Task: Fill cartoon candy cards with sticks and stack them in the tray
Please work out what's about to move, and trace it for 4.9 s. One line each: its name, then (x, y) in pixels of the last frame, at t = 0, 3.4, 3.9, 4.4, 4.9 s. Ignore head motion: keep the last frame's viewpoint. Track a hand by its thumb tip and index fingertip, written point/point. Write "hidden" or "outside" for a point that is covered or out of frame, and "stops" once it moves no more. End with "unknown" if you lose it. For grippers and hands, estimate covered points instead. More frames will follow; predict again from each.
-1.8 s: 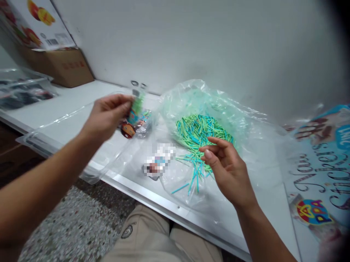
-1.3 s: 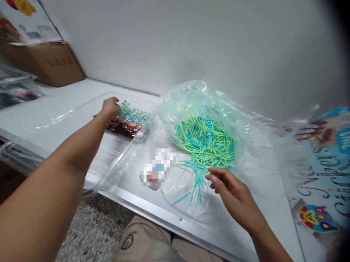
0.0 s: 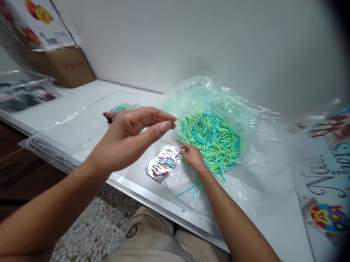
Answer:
cartoon candy card: (165, 162) hidden (178, 197) (194, 165) (206, 185)
bunch of blue and green sticks: hidden (201, 179) (205, 177) (227, 187) (226, 194)
right hand: (180, 151)/(180, 150) (215, 181)/(210, 180) (212, 181)/(213, 183) (222, 187)/(219, 190) (221, 196)/(218, 203)

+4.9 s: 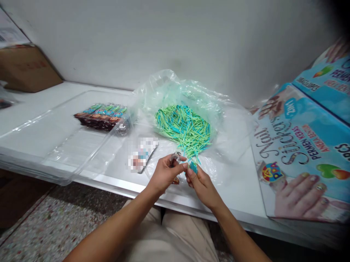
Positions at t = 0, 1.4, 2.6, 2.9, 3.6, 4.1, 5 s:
cartoon candy card: (176, 163) (173, 168) (174, 172) (172, 172) (167, 170) (174, 160) (183, 164)
bunch of blue and green sticks: (193, 167) (189, 176) (186, 182) (185, 182) (186, 172) (199, 161) (199, 159)
left hand: (188, 164)/(185, 160) (187, 170)/(187, 172) (187, 176)/(187, 177) (185, 178)/(181, 180) (179, 170)/(176, 173) (186, 158)/(181, 162) (194, 164)/(187, 171)
right hand: (188, 170)/(188, 177) (183, 178)/(182, 186) (180, 182)/(182, 192) (180, 184)/(182, 194) (184, 174)/(186, 183) (197, 164)/(201, 172) (198, 164)/(199, 168)

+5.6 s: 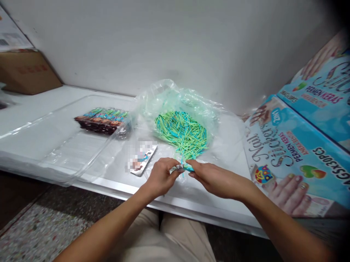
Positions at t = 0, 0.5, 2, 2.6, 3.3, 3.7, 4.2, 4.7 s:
cartoon candy card: (176, 169) (181, 172) (164, 159) (101, 98) (95, 117) (96, 117) (95, 115) (91, 113)
cartoon candy card: (142, 159) (142, 159) (142, 159) (142, 159) (142, 159) (142, 159) (143, 158) (154, 157)
bunch of blue and green sticks: (188, 167) (186, 170) (162, 150) (102, 91) hidden hidden hidden hidden
left hand: (183, 170)/(182, 172) (189, 176)/(190, 179) (166, 138)/(165, 134) (105, 90)/(101, 88) (102, 108)/(97, 104) (102, 115)/(101, 111) (120, 81)/(122, 77) (164, 149)/(165, 144)
right hand: (191, 176)/(184, 168) (178, 180)/(171, 153) (164, 163)/(164, 171) (173, 157)/(171, 154) (175, 157)/(174, 158) (165, 156)/(162, 156) (151, 149)/(156, 146) (169, 141)/(165, 147)

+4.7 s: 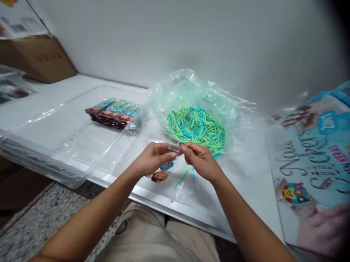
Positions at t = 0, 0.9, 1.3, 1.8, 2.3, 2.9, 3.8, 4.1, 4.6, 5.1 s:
cartoon candy card: (166, 163) (168, 183) (165, 184) (164, 185) (165, 186) (165, 186) (167, 180) stops
bunch of mostly green sticks: hidden hidden hidden (211, 159) (208, 157) (200, 157) (204, 162) (207, 164) (211, 171) (209, 175)
left hand: (178, 155)/(178, 148) (178, 171)/(176, 174) (176, 173)/(173, 178) (175, 174)/(172, 178) (175, 175)/(174, 180) (174, 175)/(173, 179) (221, 135)/(225, 135) (181, 140)/(188, 136) (210, 169)/(207, 168) (207, 174)/(205, 171)
right hand: (184, 147)/(179, 151) (186, 178)/(183, 179) (186, 166)/(188, 165) (212, 159)/(214, 158) (215, 152)/(215, 156) (203, 155)/(201, 155) (198, 170)/(199, 174) (218, 152)/(211, 155) (206, 173)/(201, 180) (203, 178)/(202, 185)

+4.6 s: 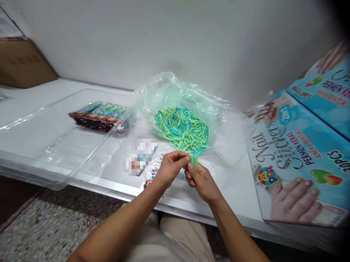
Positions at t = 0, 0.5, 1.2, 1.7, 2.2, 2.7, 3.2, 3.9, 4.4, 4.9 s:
bunch of mostly green sticks: (194, 161) (192, 165) (193, 167) (193, 170) (193, 173) (190, 172) (192, 173) (192, 171) (195, 169) (198, 170)
left hand: (192, 159)/(190, 159) (189, 164)/(188, 162) (186, 165)/(186, 168) (192, 167)/(190, 166) (192, 169)/(194, 168) (188, 170)/(188, 166) (194, 171)/(191, 170) (188, 172)/(192, 172) (197, 174)/(199, 171) (202, 175)/(203, 177)
right hand: (189, 164)/(186, 171) (187, 168)/(187, 176) (190, 170)/(187, 176) (188, 172)/(189, 182) (188, 174)/(186, 182) (187, 175)/(186, 186) (188, 177)/(189, 190) (188, 175)/(188, 183) (197, 173)/(194, 168) (198, 175)/(193, 172)

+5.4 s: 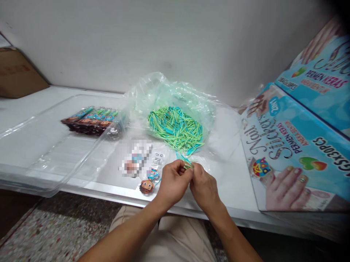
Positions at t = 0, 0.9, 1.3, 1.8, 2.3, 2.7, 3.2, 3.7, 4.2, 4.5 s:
cartoon candy card: (153, 174) (153, 174) (153, 174) (153, 174) (153, 177) (157, 171) (152, 174) (155, 173) (155, 178) (160, 169)
bunch of mostly green sticks: (188, 166) (217, 163) (205, 166) (191, 169) (176, 172) (171, 155) (170, 156) (176, 160) (173, 159) (176, 163)
left hand: (193, 169)/(192, 174) (197, 151)/(186, 139) (198, 170)/(205, 163) (182, 169)/(186, 162) (165, 156)/(164, 152) (157, 166)/(156, 163) (160, 162)/(163, 164) (163, 165)/(161, 169) (166, 169)/(169, 174) (166, 169)/(165, 171)
right hand: (192, 171)/(188, 168) (214, 164)/(207, 169) (180, 195)/(176, 203) (172, 189)/(169, 194) (173, 174)/(177, 183) (163, 155)/(170, 162) (160, 159)/(162, 166) (172, 167)/(164, 156) (165, 165)/(165, 171) (174, 170)/(165, 158)

